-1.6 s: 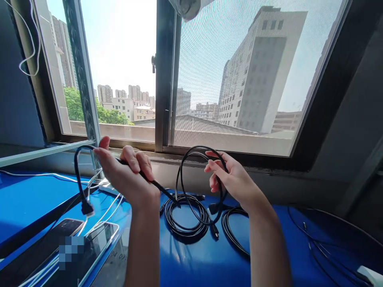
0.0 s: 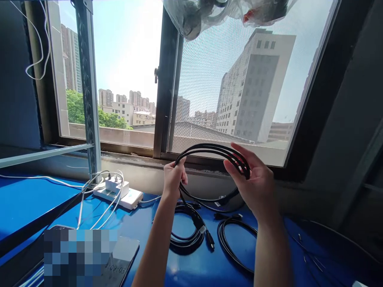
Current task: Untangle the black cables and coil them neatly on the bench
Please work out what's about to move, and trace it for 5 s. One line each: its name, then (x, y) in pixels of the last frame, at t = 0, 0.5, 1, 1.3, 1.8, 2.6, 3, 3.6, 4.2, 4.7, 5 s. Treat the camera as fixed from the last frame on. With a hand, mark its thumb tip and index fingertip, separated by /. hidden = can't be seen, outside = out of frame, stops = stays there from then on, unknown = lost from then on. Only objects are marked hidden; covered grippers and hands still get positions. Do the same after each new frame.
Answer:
black HDMI cable: (212, 175) (196, 179) (212, 179) (219, 162) (207, 162) (220, 168) (219, 169) (233, 158) (223, 167) (224, 173) (221, 177)
left hand: (189, 155)/(181, 174) (178, 158)/(174, 170) (191, 158)/(189, 169) (189, 155)/(193, 168) (177, 148)/(179, 162) (220, 182)/(220, 207) (229, 186)/(234, 208) (211, 161)/(211, 159) (200, 161)/(202, 162) (210, 167)/(195, 192) (208, 161)/(190, 183)
right hand: (223, 162)/(226, 146) (202, 161)/(200, 169) (225, 156)/(223, 148) (242, 150)/(242, 143) (216, 161)/(220, 156) (225, 157)/(232, 142) (223, 159)/(228, 145) (252, 150)/(264, 141) (232, 157)/(246, 140) (236, 156)/(239, 148) (237, 154)/(236, 152)

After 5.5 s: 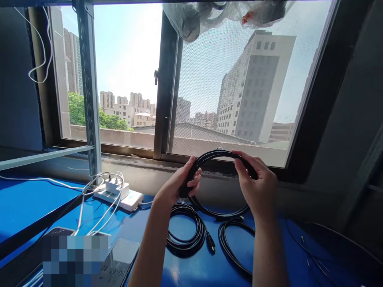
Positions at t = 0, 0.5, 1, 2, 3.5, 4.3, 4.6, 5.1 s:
black HDMI cable: (219, 183) (216, 188) (210, 193) (208, 188) (216, 164) (201, 188) stops
left hand: (193, 158)/(196, 177) (196, 160)/(204, 175) (191, 158)/(200, 169) (197, 157)/(191, 170) (173, 148)/(186, 161) (183, 149)/(187, 167) (184, 153)/(187, 170) (190, 154)/(186, 156)
right hand: (235, 158)/(229, 152) (226, 160)/(217, 158) (208, 170)/(199, 167) (219, 160)/(212, 156) (255, 151)/(248, 172) (205, 165)/(213, 146) (208, 164)/(205, 156) (212, 162)/(206, 155)

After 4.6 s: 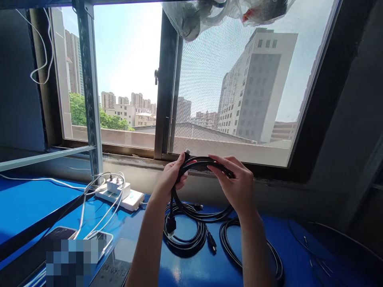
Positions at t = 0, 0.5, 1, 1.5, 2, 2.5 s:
black HDMI cable: (202, 188) (204, 188) (203, 190) (202, 192) (185, 215) (185, 224)
left hand: (185, 153)/(187, 170) (191, 154)/(187, 156) (200, 154)/(195, 174) (192, 153)/(190, 165) (180, 183)/(176, 191) (182, 200)/(172, 205)
right hand: (209, 164)/(206, 155) (213, 161)/(206, 155) (209, 159)/(208, 160) (207, 164)/(205, 162) (195, 198)/(196, 195) (197, 216)/(195, 207)

